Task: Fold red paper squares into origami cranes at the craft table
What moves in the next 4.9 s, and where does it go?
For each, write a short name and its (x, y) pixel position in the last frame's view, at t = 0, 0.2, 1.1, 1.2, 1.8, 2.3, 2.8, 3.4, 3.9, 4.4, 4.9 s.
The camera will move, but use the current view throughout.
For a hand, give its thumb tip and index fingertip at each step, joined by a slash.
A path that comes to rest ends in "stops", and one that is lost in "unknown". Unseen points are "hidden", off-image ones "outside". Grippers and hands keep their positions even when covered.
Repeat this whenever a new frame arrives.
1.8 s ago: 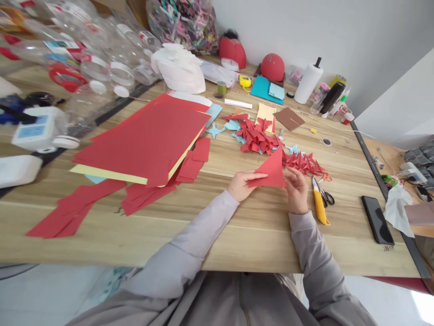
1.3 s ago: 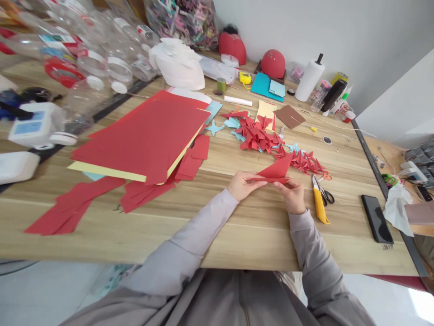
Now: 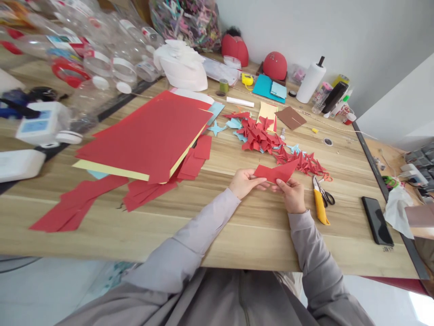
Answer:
folded red paper: (278, 173) (279, 174) (279, 173) (280, 173) (277, 175) (275, 177) (272, 173) (271, 171) (270, 170) (278, 184) (278, 187)
left hand: (271, 180)/(268, 177) (271, 179)/(268, 178) (272, 184)/(269, 176) (271, 181)/(267, 177) (272, 184)/(267, 166) (273, 185)/(269, 174) (272, 182)/(266, 171) (271, 181)/(265, 170) (270, 180)/(265, 173) (276, 188)/(272, 186) (275, 188)/(274, 189)
right hand: (276, 180)/(278, 179) (274, 182)/(277, 178) (275, 182)/(277, 178) (274, 182)/(277, 178) (272, 184)/(276, 180) (268, 187)/(271, 181) (274, 182)/(273, 179) (274, 180)/(271, 184) (279, 176)/(273, 184) (272, 183)/(273, 183) (272, 184)/(273, 184)

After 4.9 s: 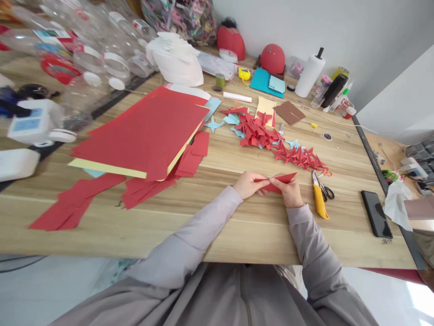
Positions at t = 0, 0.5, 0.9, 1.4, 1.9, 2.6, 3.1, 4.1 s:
folded red paper: (277, 182) (275, 185) (273, 178) (272, 172) (271, 172) (265, 167) (270, 169) (279, 165)
left hand: (274, 184)/(273, 184) (273, 184)/(271, 187) (270, 177)/(268, 180) (269, 175)/(266, 177) (268, 184)/(266, 177) (267, 179)/(263, 170) (269, 182)/(265, 171) (257, 170)/(257, 160)
right hand: (270, 180)/(272, 180) (286, 169)/(282, 170) (289, 168)/(283, 166) (270, 178)/(268, 184) (266, 181)/(265, 184) (277, 174)/(283, 182) (268, 179)/(269, 183) (280, 172)/(281, 177)

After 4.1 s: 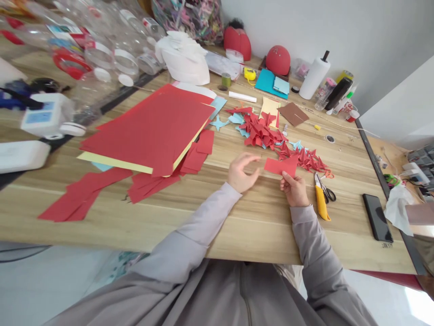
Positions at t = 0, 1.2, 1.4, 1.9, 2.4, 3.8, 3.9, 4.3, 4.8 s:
folded red paper: (283, 166) (273, 170) (272, 170) (272, 170) (272, 169) (273, 168) (274, 167) (279, 173) (277, 171)
left hand: (261, 170)/(261, 160) (268, 178)/(269, 180) (265, 175)/(268, 178) (266, 176)/(269, 178) (263, 173)/(265, 174) (271, 175)/(264, 165) (272, 177)/(266, 167) (274, 183)/(271, 174) (272, 181)/(269, 173)
right hand: (283, 172)/(284, 177) (272, 180)/(269, 180) (277, 177)/(275, 179) (273, 179)/(269, 179) (279, 177)/(274, 177) (283, 172)/(288, 165) (282, 173)/(286, 166) (271, 181)/(273, 182) (275, 180)/(278, 179)

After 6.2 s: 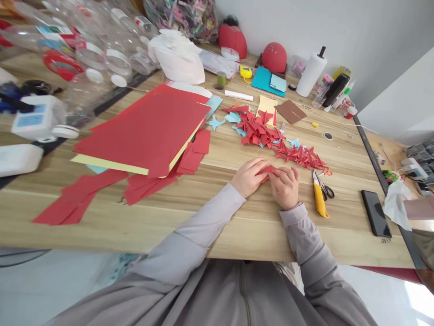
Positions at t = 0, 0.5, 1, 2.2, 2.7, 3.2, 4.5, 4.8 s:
folded red paper: (267, 171) (268, 165) (268, 162) (270, 171) (270, 169) (270, 171) (253, 162) (252, 161)
left hand: (267, 176)/(271, 174) (259, 169)/(268, 169) (255, 168)/(264, 167) (264, 176)/(268, 172) (258, 170)/(264, 166) (257, 170)/(264, 163) (264, 176)/(270, 176) (266, 178)/(270, 179)
right hand: (271, 177)/(267, 175) (284, 171)/(279, 169) (296, 169)/(292, 167) (276, 176)/(271, 176) (278, 175)/(273, 175) (279, 175)/(274, 175) (272, 178)/(266, 177) (270, 180)/(265, 179)

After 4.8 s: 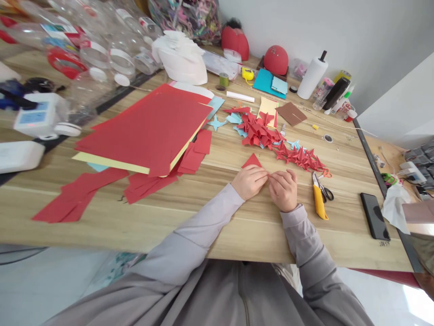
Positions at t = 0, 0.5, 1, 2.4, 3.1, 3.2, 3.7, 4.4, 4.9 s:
folded red paper: (253, 162) (252, 162) (262, 163) (261, 171) (262, 170) (262, 171) (260, 170) (262, 177) (260, 169)
yellow utility knife: (318, 198) (318, 198) (318, 198) (306, 188) (297, 186) (291, 182) (289, 184) (287, 188) (287, 191)
left hand: (266, 179)/(270, 180) (265, 179)/(270, 180) (247, 164)/(254, 164) (260, 178)/(257, 157) (257, 175)/(258, 162) (256, 175)/(258, 163) (257, 176)/(257, 162) (263, 177)/(264, 161) (264, 176)/(261, 176)
right hand: (270, 181)/(266, 180) (271, 181)/(265, 180) (279, 178)/(274, 177) (307, 194)/(305, 183) (292, 189)/(297, 181) (288, 188)/(290, 181) (290, 186)/(286, 180) (290, 190)/(285, 183) (286, 194)/(283, 187)

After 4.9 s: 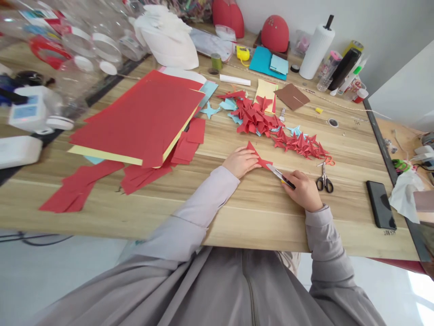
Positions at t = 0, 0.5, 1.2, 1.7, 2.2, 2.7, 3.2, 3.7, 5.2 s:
folded red paper: (258, 158) (255, 176) (258, 175) (264, 166) (263, 165) (260, 163) (261, 164) (262, 163) (265, 168)
yellow utility knife: (285, 180) (296, 177) (291, 183) stops
left hand: (262, 164)/(259, 164) (264, 171)/(263, 161) (262, 170)/(268, 172) (261, 168)/(263, 168) (264, 171)/(269, 162) (266, 171)/(265, 165) (265, 171)/(256, 156) (266, 172)/(258, 157) (265, 172)/(263, 163)
right hand: (285, 183)/(282, 176) (289, 179)/(292, 169) (286, 183)/(283, 176) stops

